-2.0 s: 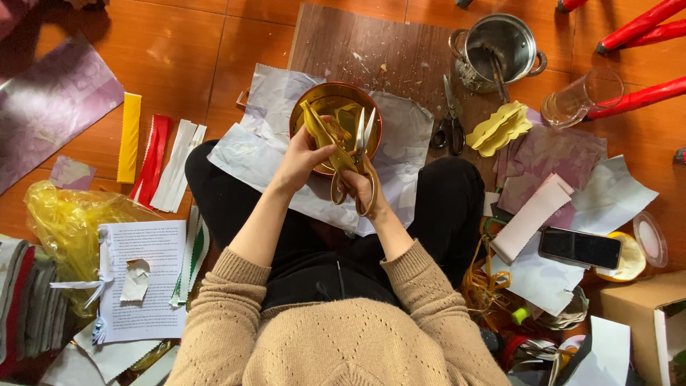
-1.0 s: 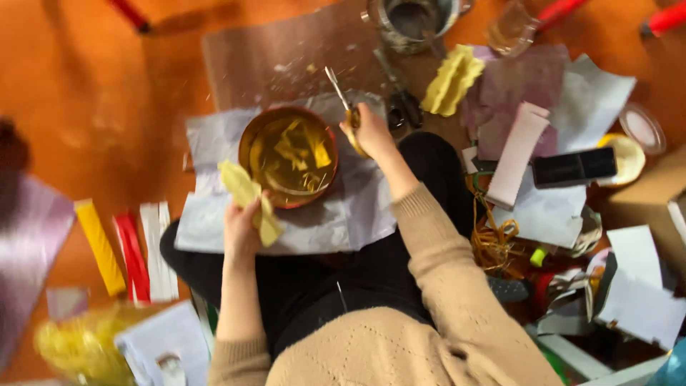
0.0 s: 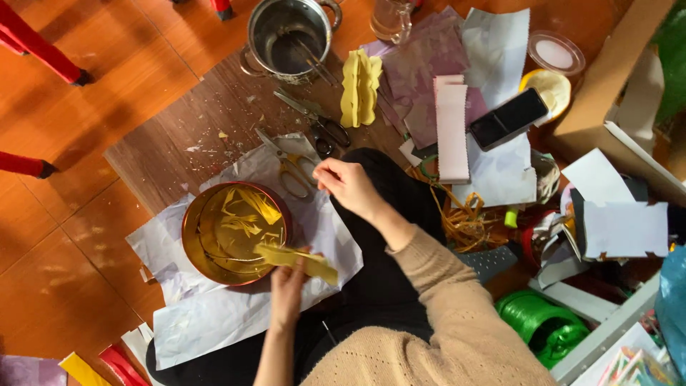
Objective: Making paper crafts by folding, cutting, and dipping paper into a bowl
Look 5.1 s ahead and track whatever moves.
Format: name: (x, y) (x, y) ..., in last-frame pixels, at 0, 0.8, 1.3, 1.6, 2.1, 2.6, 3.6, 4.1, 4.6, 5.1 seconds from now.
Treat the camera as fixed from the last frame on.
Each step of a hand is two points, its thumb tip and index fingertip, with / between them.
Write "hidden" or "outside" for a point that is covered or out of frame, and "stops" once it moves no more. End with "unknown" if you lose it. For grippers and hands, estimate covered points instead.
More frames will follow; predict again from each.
folded yellow paper piece: (297, 263) (367, 80) stops
round red tin bowl with gold interior: (236, 233) (236, 233) (227, 234) (234, 228) (237, 175) (473, 86) outside (481, 24) stops
left hand: (302, 258)/(309, 250) (336, 305)/(343, 295) (217, 296)/(222, 282) (244, 305)/(246, 291) (294, 326)/(291, 297) (301, 323)/(293, 306) (249, 226)/(247, 236) (248, 220)/(245, 231) (201, 251)/(204, 250) (177, 264)/(181, 261)
right hand: (314, 184)/(311, 186) (369, 105)/(373, 97) (268, 227)/(270, 195) (270, 221)/(274, 191) (307, 191)/(302, 179) (482, 139)/(485, 121) (479, 24)/(475, 26) (391, 180)/(389, 171) (410, 199)/(410, 190) (438, 205)/(434, 201)

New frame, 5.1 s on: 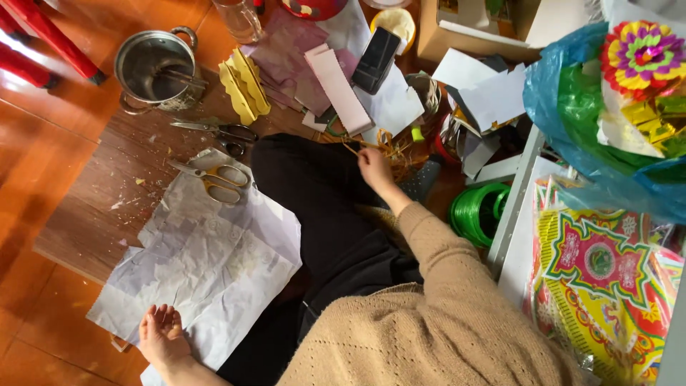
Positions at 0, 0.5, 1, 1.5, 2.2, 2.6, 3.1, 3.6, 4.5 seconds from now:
left hand: (150, 312)/(153, 309) (154, 308)/(157, 304) (158, 308)/(162, 303) (162, 306)/(164, 301) (162, 306)/(165, 301) (162, 305)/(163, 300) (163, 308)/(165, 303) (165, 306)/(167, 302) (170, 305)/(173, 300)
right hand: (361, 156)/(357, 155) (409, 146)/(405, 147) (423, 126)/(429, 113) (416, 107)/(421, 99) (361, 145)/(354, 141) (368, 153)/(364, 151) (346, 141)/(337, 136) (364, 127)/(362, 124) (351, 109)/(357, 98)

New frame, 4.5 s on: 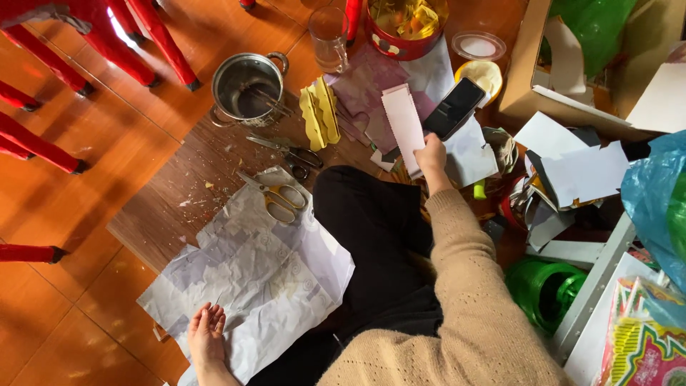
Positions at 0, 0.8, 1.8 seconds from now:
pale pink paper strip: (405, 130) (303, 222) (256, 367)
left hand: (205, 308)/(208, 303) (252, 299)/(279, 280) (236, 363)/(256, 328)
right hand: (414, 151)/(423, 141) (316, 231)/(310, 220) (243, 342)/(222, 340)

